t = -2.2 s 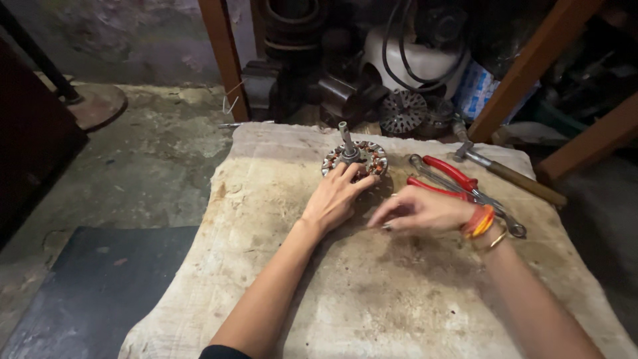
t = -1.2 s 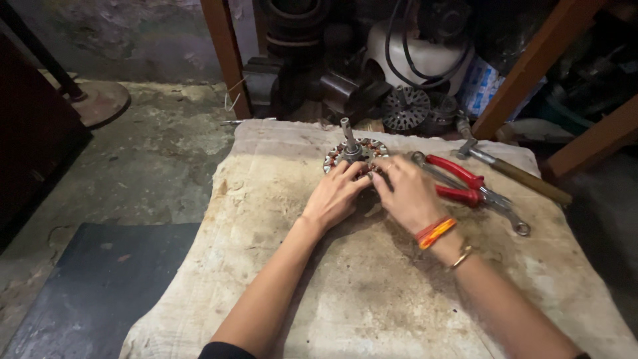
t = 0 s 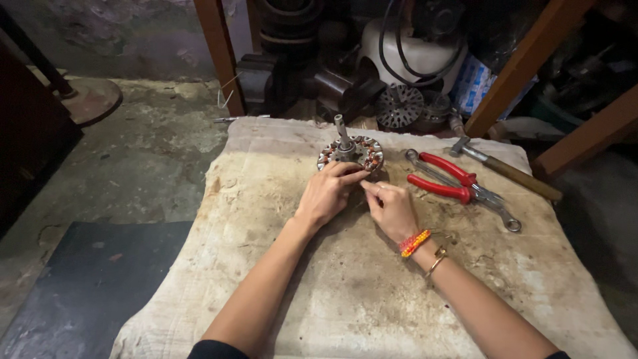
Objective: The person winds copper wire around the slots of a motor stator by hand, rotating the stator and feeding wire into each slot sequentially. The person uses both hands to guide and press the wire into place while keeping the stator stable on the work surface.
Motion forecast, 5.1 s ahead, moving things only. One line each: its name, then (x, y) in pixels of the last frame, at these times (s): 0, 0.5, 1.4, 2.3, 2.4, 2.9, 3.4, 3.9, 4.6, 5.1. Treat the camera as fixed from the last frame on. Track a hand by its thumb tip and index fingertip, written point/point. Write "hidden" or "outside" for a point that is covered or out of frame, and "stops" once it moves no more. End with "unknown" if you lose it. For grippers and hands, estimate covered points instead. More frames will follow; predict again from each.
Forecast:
thin copper wire: (364, 182) (365, 185) (377, 168) (365, 187) (368, 188) (390, 173) (380, 168) (373, 167) (361, 183) (380, 178)
left hand: (344, 191)/(365, 172) (352, 182)/(361, 173) (351, 188)/(362, 173) (351, 187)/(363, 169) (350, 188)/(363, 170) (350, 188)/(364, 169) (349, 189)/(364, 170) (351, 189)/(358, 151) (349, 191)/(366, 169) (351, 188)/(364, 172)
right hand: (367, 191)/(362, 182) (374, 197)/(367, 189) (386, 171)/(377, 163) (368, 197)/(363, 192) (370, 197)/(366, 191) (397, 174)/(395, 169) (390, 170)/(379, 164) (383, 183)/(373, 158) (367, 198)/(361, 188) (388, 185)/(381, 180)

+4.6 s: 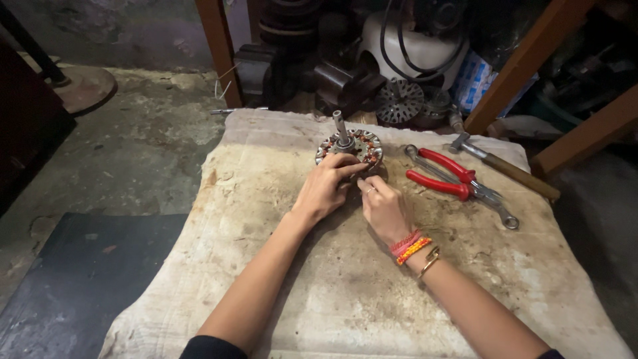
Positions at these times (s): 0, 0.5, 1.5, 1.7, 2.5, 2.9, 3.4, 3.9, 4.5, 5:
thin copper wire: (359, 178) (378, 174) (365, 159) (364, 161) (359, 166) (359, 166) (357, 178) (367, 198) (374, 162) (370, 181)
left hand: (347, 186)/(365, 164) (349, 183)/(363, 167) (350, 185)/(361, 158) (348, 187)/(357, 144) (346, 190)/(361, 162) (344, 190)/(360, 160) (344, 194)/(358, 165) stops
right hand: (365, 193)/(359, 183) (386, 181)/(379, 176) (383, 182)/(369, 148) (374, 185)/(368, 147) (366, 179)/(361, 167) (373, 187)/(362, 172) (369, 194)/(356, 177) (374, 202)/(367, 197) (387, 173)/(375, 159) (374, 187)/(373, 183)

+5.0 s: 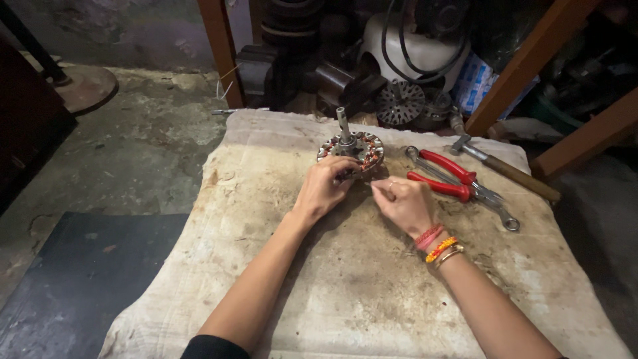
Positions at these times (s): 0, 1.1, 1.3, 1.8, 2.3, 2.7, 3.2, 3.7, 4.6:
thin copper wire: (371, 182) (367, 187) (373, 177) (404, 189) hidden hidden hidden hidden hidden
left hand: (349, 182)/(356, 167) (349, 184)/(359, 162) (348, 183)/(366, 162) (346, 184)/(365, 165) (339, 185)/(363, 168) (348, 192)/(365, 167) (372, 187)/(376, 170) stops
right hand: (375, 188)/(373, 184) (369, 192)/(369, 190) (378, 182)/(377, 177) (418, 192)/(412, 193) (398, 157)/(399, 152) (388, 174)/(388, 158) (395, 181)/(397, 173) (393, 185)/(394, 178) (400, 178)/(396, 171)

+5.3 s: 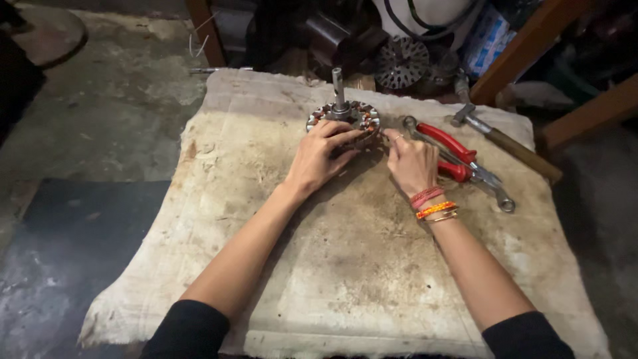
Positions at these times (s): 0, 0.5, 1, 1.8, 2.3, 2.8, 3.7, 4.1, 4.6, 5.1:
thin copper wire: (383, 135) (391, 129) (376, 121) (365, 118) (349, 129) (361, 156) (386, 144) (412, 159) (403, 125) (389, 138)
left hand: (354, 154)/(360, 132) (351, 154)/(360, 133) (349, 155)/(361, 134) (351, 155)/(360, 134) (346, 155)/(339, 116) (349, 159)/(355, 136) (350, 158)/(363, 135) stops
right hand: (393, 143)/(386, 133) (397, 128)/(397, 126) (380, 119)/(379, 118) (368, 116)/(369, 115) (355, 129)/(356, 131) (365, 169)/(360, 156) (391, 146)/(392, 139) (425, 164)/(413, 174) (423, 130)/(412, 120) (397, 143)/(398, 124)

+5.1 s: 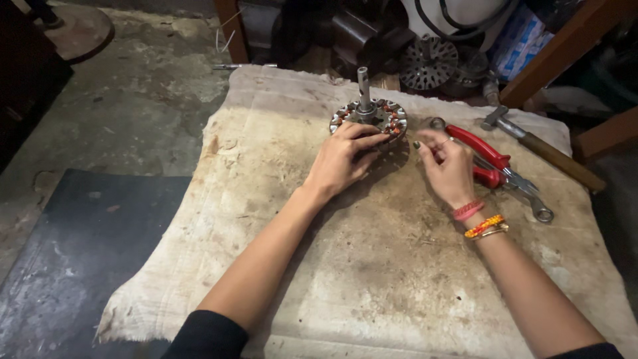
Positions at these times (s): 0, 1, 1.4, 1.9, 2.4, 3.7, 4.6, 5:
thin copper wire: (412, 141) (398, 144) (383, 152) (400, 141) (403, 144) (398, 144) (400, 138) (396, 132)
left hand: (374, 156)/(385, 135) (376, 155)/(386, 134) (375, 156)/(384, 133) (372, 156)/(380, 124) (374, 156)/(383, 135) (375, 158)/(386, 136) (387, 156)/(387, 136) (386, 155)/(387, 136)
right hand: (420, 146)/(423, 126) (403, 149)/(402, 145) (390, 152)/(391, 150) (404, 143)/(403, 142) (408, 149)/(409, 146) (405, 145)/(411, 142) (405, 138)/(408, 136) (401, 130)/(409, 129)

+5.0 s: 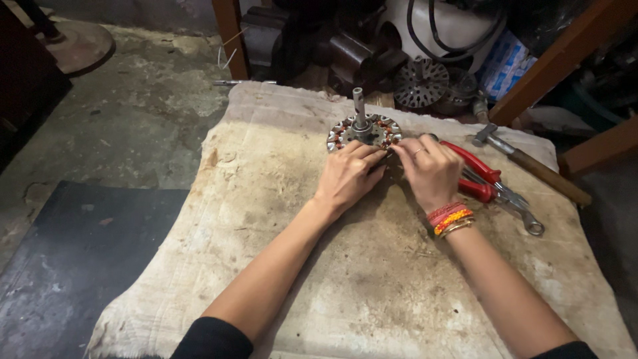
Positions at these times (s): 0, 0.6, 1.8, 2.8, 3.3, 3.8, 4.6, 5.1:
thin copper wire: (391, 148) (379, 159) (382, 172) (378, 176) (375, 179) (375, 175) (381, 165) (379, 176)
left hand: (382, 170)/(382, 152) (357, 178)/(383, 141) (357, 174)/(375, 133) (356, 173)/(382, 147) (359, 167)/(370, 145) (362, 171)/(369, 152) (368, 163)/(371, 153) (358, 170)/(371, 148)
right hand: (396, 146)/(404, 145) (386, 177)/(381, 158) (389, 182)/(384, 175) (384, 186)/(379, 177) (383, 187)/(374, 177) (382, 185)/(372, 174) (395, 175)/(381, 159) (385, 184)/(379, 179)

